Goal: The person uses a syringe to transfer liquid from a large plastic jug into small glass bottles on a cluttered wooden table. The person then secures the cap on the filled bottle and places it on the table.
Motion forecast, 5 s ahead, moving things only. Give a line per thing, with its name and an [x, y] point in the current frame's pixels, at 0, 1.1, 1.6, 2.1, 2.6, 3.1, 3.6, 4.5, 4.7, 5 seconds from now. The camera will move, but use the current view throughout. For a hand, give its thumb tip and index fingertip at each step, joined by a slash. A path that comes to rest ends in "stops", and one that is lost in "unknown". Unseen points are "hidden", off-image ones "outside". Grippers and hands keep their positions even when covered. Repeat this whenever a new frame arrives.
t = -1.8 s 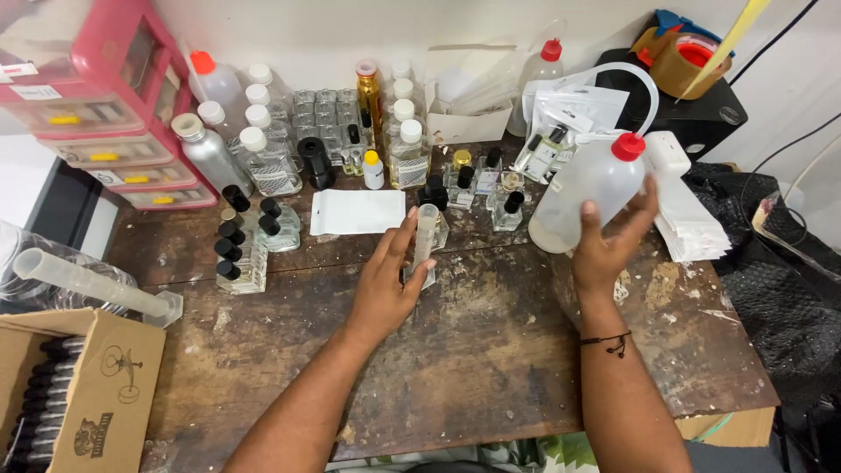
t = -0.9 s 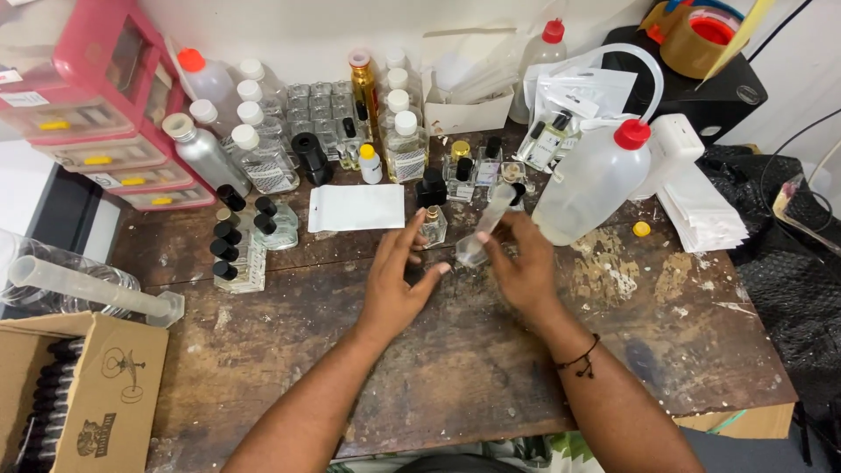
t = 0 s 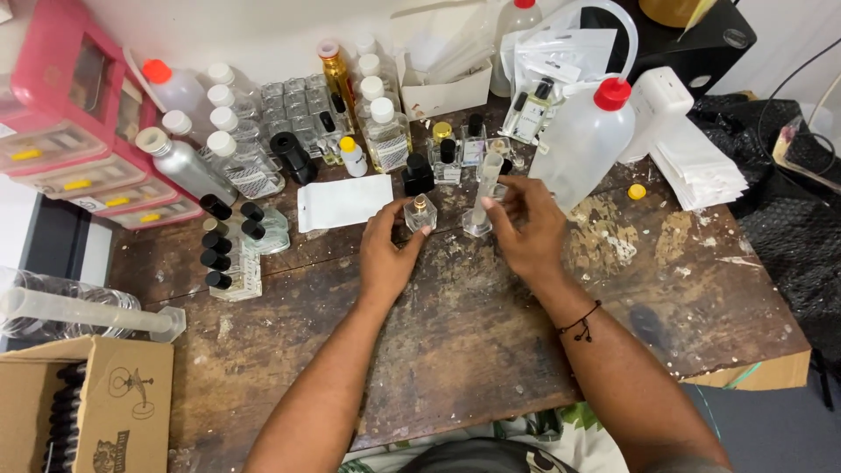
small plastic measuring cylinder: [485, 191] [478, 188] [478, 188] [478, 188] [480, 190] [457, 216] [449, 227] [445, 225] [445, 224] [452, 219]
small clear glass perfume bottle: [420, 217] [399, 264] [385, 236] [387, 228] [397, 230] [386, 243] stops
gold spray pump with dip tube: [419, 204] [456, 232] [451, 230] [344, 398] stops
left hand: [426, 232]/[408, 204] [406, 251]/[418, 244] [398, 233]/[393, 206] [406, 239]/[388, 207] [414, 241]/[399, 208] [416, 253]/[400, 210] [414, 254]/[403, 213] [418, 255]/[411, 215] stops
right hand: [485, 200]/[503, 186] [466, 241]/[460, 227] [451, 244]/[459, 231] [489, 206]/[527, 175] [480, 209]/[509, 159] [464, 234]/[464, 175] [469, 244]/[439, 200] [483, 232]/[433, 210] stops

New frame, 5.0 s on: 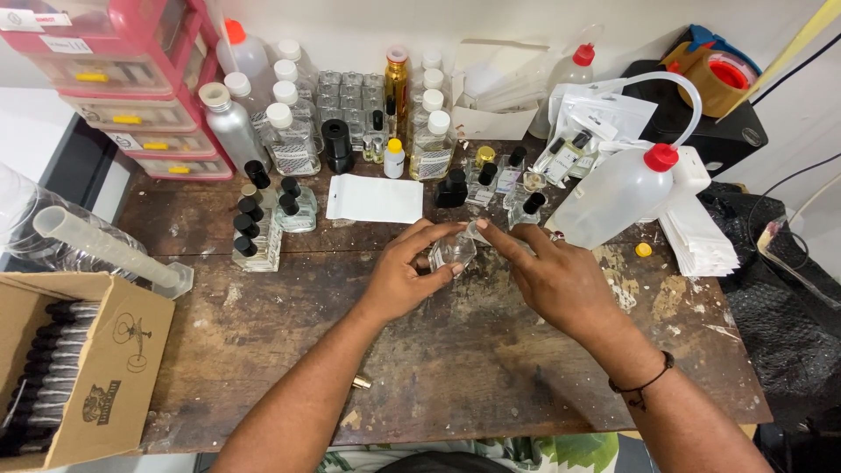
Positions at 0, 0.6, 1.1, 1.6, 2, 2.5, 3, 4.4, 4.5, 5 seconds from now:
right hand: [522, 257]/[482, 225] [524, 252]/[483, 231] [531, 251]/[487, 232] [532, 250]/[487, 234] [533, 249]/[484, 233] [530, 250]/[485, 233] [532, 251]/[484, 233] [542, 247]/[485, 233] stops

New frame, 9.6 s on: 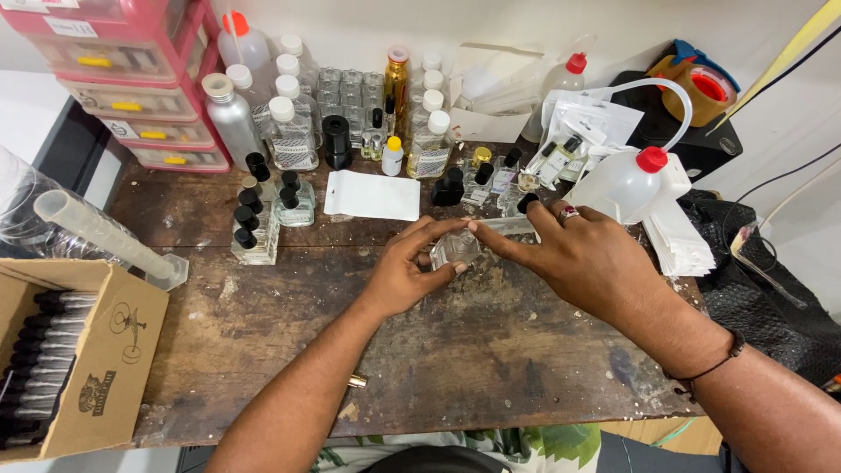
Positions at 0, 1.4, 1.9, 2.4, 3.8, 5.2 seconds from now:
large plastic wash bottle with red cap: [611, 189] [611, 189] [611, 189] [611, 189] [611, 189] [579, 287]
small plastic measuring cylinder: [515, 225] [512, 222] [508, 219] [511, 218] [496, 238] [474, 238]
small clear glass perfume bottle: [455, 250] [454, 250] [452, 250] [434, 226] stops
left hand: [460, 266]/[464, 223] [460, 265]/[465, 220] [457, 267]/[459, 215] [440, 244]/[434, 210] [466, 268]/[474, 234] [467, 266]/[470, 213]
right hand: [543, 243]/[486, 232] [542, 246]/[491, 233] [546, 237]/[469, 232] [504, 237]/[522, 198] [477, 251]/[480, 231] [545, 303]/[647, 255]

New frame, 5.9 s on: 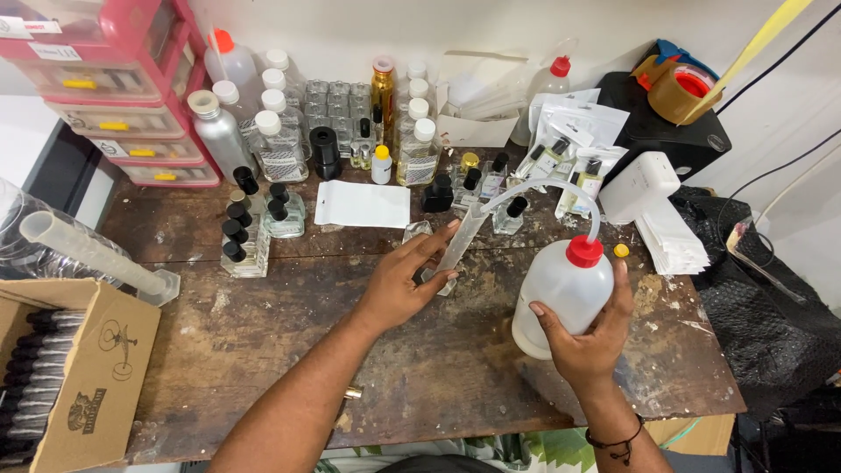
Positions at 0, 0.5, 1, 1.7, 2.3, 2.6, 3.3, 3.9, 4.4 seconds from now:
large plastic wash bottle with red cap: [562, 297] [565, 295] [566, 294] [572, 294] [570, 279] [563, 284] [560, 293] stops
right hand: [539, 309]/[632, 268] [543, 305]/[635, 267] [545, 304]/[636, 268] [550, 301]/[643, 267] [550, 284]/[647, 251] [540, 293]/[634, 251] [538, 299]/[621, 256] [542, 298]/[624, 258] [546, 295]/[628, 254]

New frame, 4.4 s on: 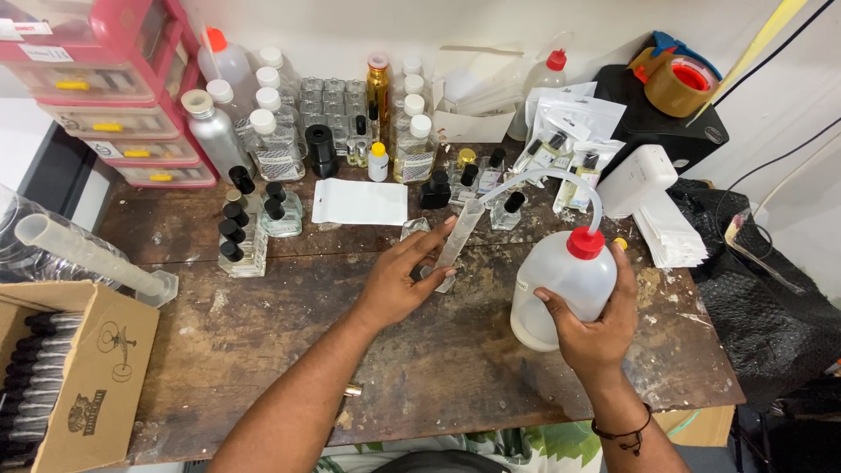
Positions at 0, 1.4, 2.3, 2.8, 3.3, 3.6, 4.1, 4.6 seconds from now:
large plastic wash bottle with red cap: [562, 288] [564, 276] [591, 209] stops
small plastic measuring cylinder: [456, 242] [456, 241] [458, 241] [466, 244] [495, 238] [498, 243] [491, 246] [486, 252]
small clear glass perfume bottle: [414, 229] [414, 229] [414, 229] [414, 229] [414, 229] [415, 234] [431, 239] [443, 249]
left hand: [451, 269]/[452, 216] [450, 270]/[450, 219] [449, 272]/[449, 223] [452, 278]/[457, 222] [432, 247]/[406, 195] [418, 252]/[413, 211] [434, 261]/[433, 219] [447, 267]/[451, 227]
right hand: [543, 291]/[624, 248] [547, 277]/[634, 241] [569, 223]/[663, 190] [466, 268]/[470, 242] [487, 250]/[493, 233] [492, 255]/[508, 229] [493, 262]/[529, 208] [490, 273]/[479, 219]

